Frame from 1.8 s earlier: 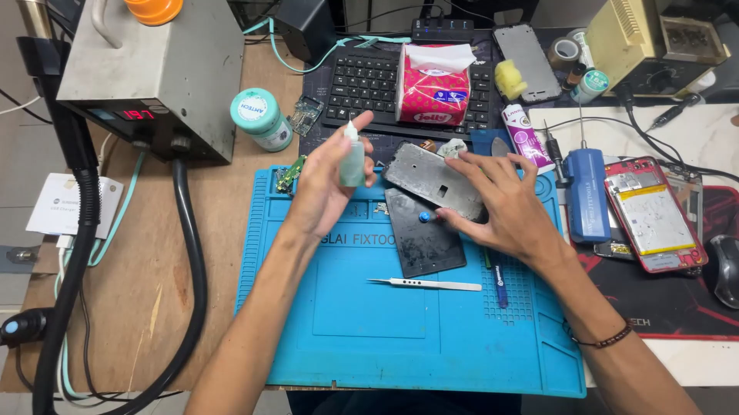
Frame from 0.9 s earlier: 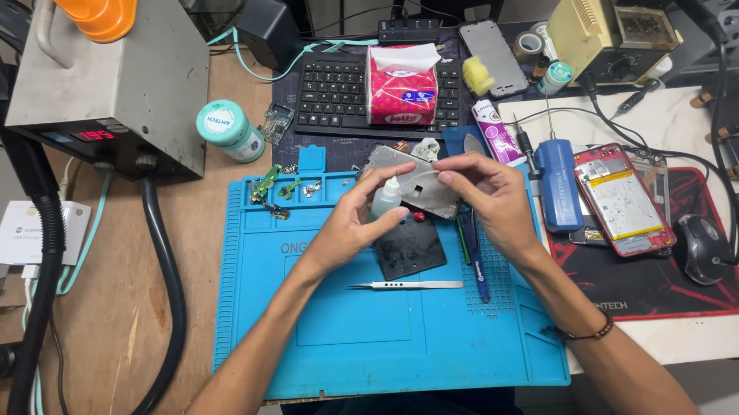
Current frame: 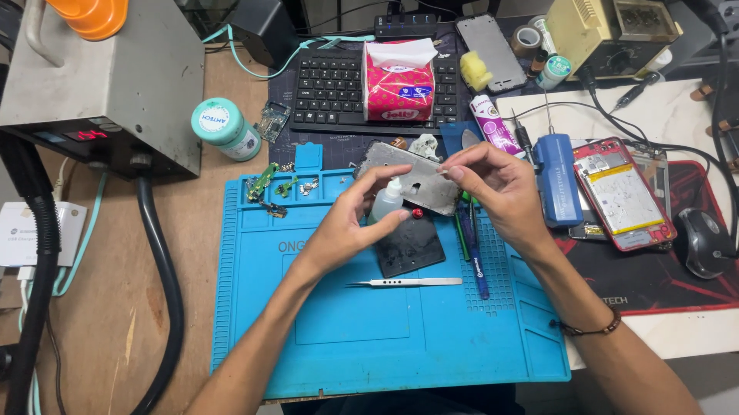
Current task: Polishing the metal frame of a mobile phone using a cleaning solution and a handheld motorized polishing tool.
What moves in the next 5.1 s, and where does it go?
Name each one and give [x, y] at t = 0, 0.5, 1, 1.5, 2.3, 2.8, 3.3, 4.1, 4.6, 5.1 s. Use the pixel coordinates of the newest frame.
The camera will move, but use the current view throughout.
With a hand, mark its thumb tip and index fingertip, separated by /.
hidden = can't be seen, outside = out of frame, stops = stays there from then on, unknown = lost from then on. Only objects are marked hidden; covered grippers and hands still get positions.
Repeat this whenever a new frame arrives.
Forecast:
small translucent needle-tip bottle: [388, 203] [393, 204] [388, 193] [398, 200] [370, 192] [372, 192] [379, 194] [384, 201] [384, 199] [396, 211]
left hand: [410, 217]/[412, 167] [396, 201]/[404, 176] [394, 193]/[397, 166] [412, 214]/[411, 179] [373, 179]/[377, 170] [374, 180]/[382, 171] [389, 189]/[389, 174] [400, 208]/[395, 183] [399, 207]/[392, 180] [408, 217]/[407, 187]
right hand: [447, 168]/[444, 165] [433, 192]/[434, 199] [445, 189]/[443, 199] [420, 200]/[415, 185] [416, 211]/[413, 197] [412, 218]/[395, 212] [432, 199]/[431, 177] [448, 176]/[451, 158] [447, 184]/[459, 162] [448, 177]/[449, 167]

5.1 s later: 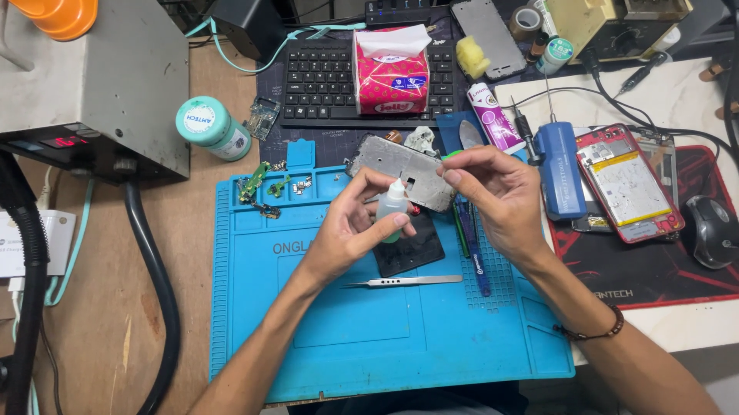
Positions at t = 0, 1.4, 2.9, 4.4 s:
small translucent needle-tip bottle: [391, 211] [389, 211] [381, 195] [270, 141]
left hand: [405, 217]/[403, 185] [409, 221]/[415, 189] [398, 201]/[401, 174] [386, 168]/[365, 126]
right hand: [445, 174]/[446, 163] [433, 190]/[427, 179] [409, 186]/[402, 167] [402, 203]/[402, 149]

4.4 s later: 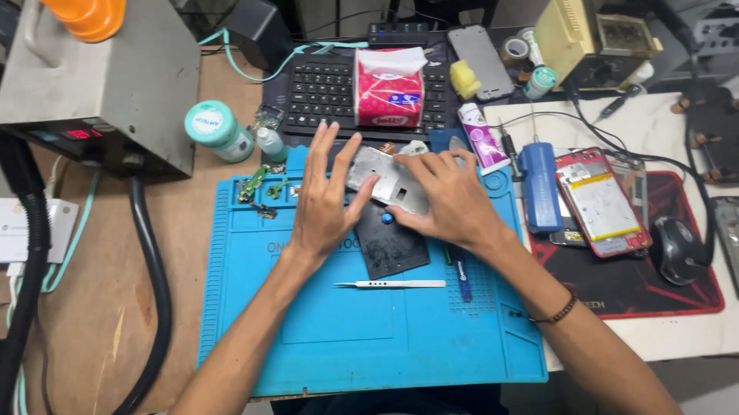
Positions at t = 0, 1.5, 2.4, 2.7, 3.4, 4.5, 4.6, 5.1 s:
gray metal phone frame: [393, 182] [392, 193] [354, 191] [350, 191] [353, 195] [361, 197] [361, 197] [374, 200]
blue motorized polishing tool: [540, 187] [545, 163] [479, 178] [466, 186] [462, 191] [463, 193] [464, 193] [476, 189]
left hand: [378, 175]/[361, 135] [364, 139]/[427, 177] [332, 143]/[386, 174] [336, 147]/[377, 174] [351, 158]/[376, 152] [361, 165]/[375, 149] [358, 162]/[374, 148] [372, 169]/[385, 151]
right hand: [392, 208]/[394, 158] [550, 162]/[560, 138] [460, 198]/[459, 150] [445, 204]/[447, 161] [439, 206]/[442, 165] [441, 208]/[445, 167] [443, 208]/[446, 168] [455, 203]/[458, 165]

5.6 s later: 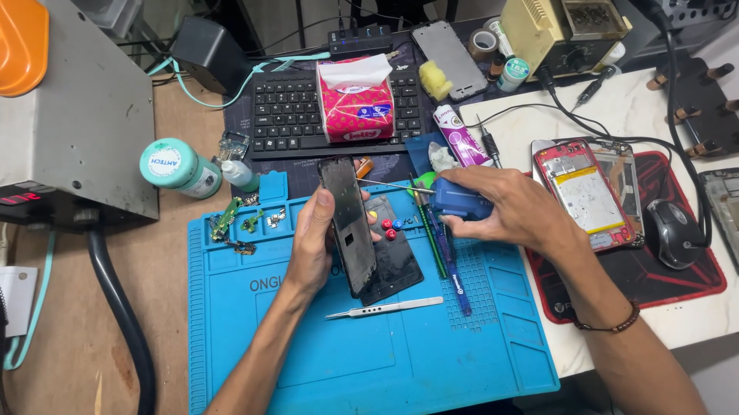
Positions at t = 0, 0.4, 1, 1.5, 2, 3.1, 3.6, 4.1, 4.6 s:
gray metal phone frame: [349, 226] [345, 223] [345, 225] [338, 225] [332, 219] [320, 204] [323, 200] [325, 201] [328, 204]
blue motorized polishing tool: [461, 201] [460, 206] [456, 205] [453, 208] [448, 209] [443, 212] stops
left hand: [325, 193]/[360, 176] [323, 192]/[353, 166] [332, 196]/[351, 166] [322, 190]/[353, 170] [312, 189]/[353, 181] [294, 186]/[343, 181] [302, 181]/[345, 170] [306, 185]/[340, 160] [311, 188]/[331, 147]
right hand: [441, 221]/[440, 179] [442, 226]/[436, 184] [437, 226]/[434, 183] [436, 229]/[431, 186] [432, 229]/[428, 185] [428, 231]/[422, 184] [428, 229]/[421, 183] [425, 234]/[419, 190] [425, 233]/[419, 191]

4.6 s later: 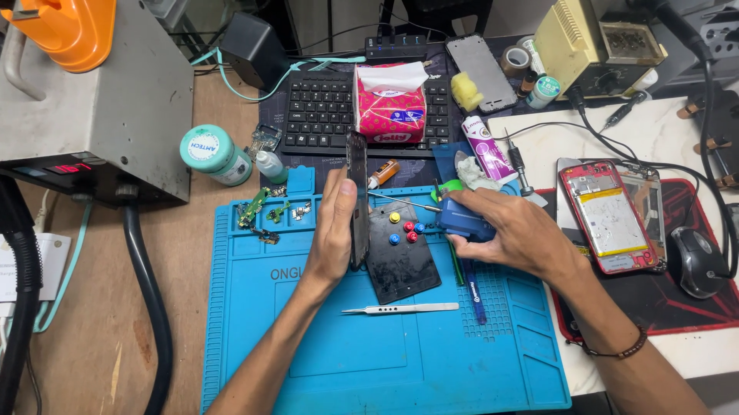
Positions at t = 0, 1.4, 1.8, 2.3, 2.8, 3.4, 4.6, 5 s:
gray metal phone frame: [359, 199] [353, 195] [400, 216] [499, 232] [567, 237] [540, 224] [414, 199] [378, 179]
blue motorized polishing tool: [468, 220] [492, 194] [496, 207] [529, 217] [529, 217] [529, 217] [529, 217] [487, 203]
left hand: [346, 181]/[365, 146] [333, 180]/[362, 153] [383, 204]/[407, 172] [492, 217]/[519, 224] [580, 215]/[585, 194] [546, 203]/[565, 209] [385, 174]/[446, 186] [335, 158]/[407, 163]
right hand: [448, 237]/[445, 196] [467, 202]/[483, 162] [464, 199]/[490, 178] [676, 239]/[673, 233] [694, 269]/[710, 242] [682, 268]/[696, 242] [575, 230]/[586, 249] [457, 197]/[484, 168]

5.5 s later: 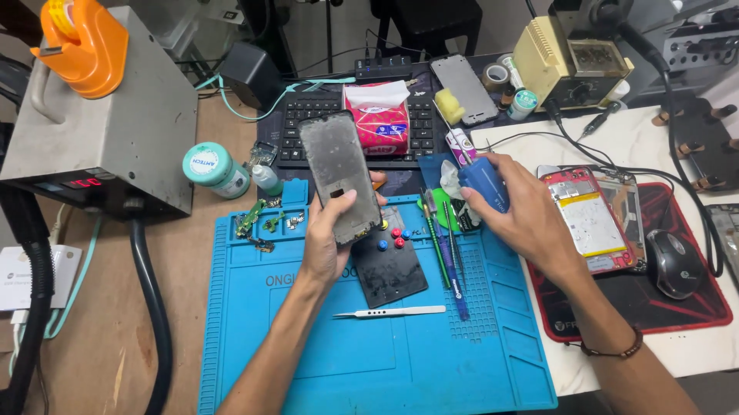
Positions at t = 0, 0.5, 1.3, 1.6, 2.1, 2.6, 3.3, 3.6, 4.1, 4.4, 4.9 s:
gray metal phone frame: [341, 176] [309, 170] [342, 170] [337, 170] [332, 170] [338, 174] [337, 176] [360, 144] [390, 116] [384, 107] [385, 108]
blue motorized polishing tool: [484, 187] [452, 238] [450, 244] [452, 242] [454, 244] [449, 245] [448, 247] [478, 217] [493, 203] stops
left hand: [352, 188]/[367, 170] [281, 174]/[332, 155] [309, 167]/[363, 172] [302, 168]/[358, 168] [297, 170]/[354, 164] [302, 175]/[359, 166] [305, 176]/[367, 173] [331, 143]/[386, 138] [360, 112]/[417, 111] [352, 101]/[409, 100] [354, 103]/[410, 100]
right hand: [463, 190]/[481, 157] [439, 257]/[436, 216] [441, 266]/[436, 227] [440, 267]/[435, 228] [442, 265]/[435, 226] [439, 270]/[430, 232] [436, 270]/[427, 231] [461, 234]/[456, 193] [471, 227]/[472, 184] stops

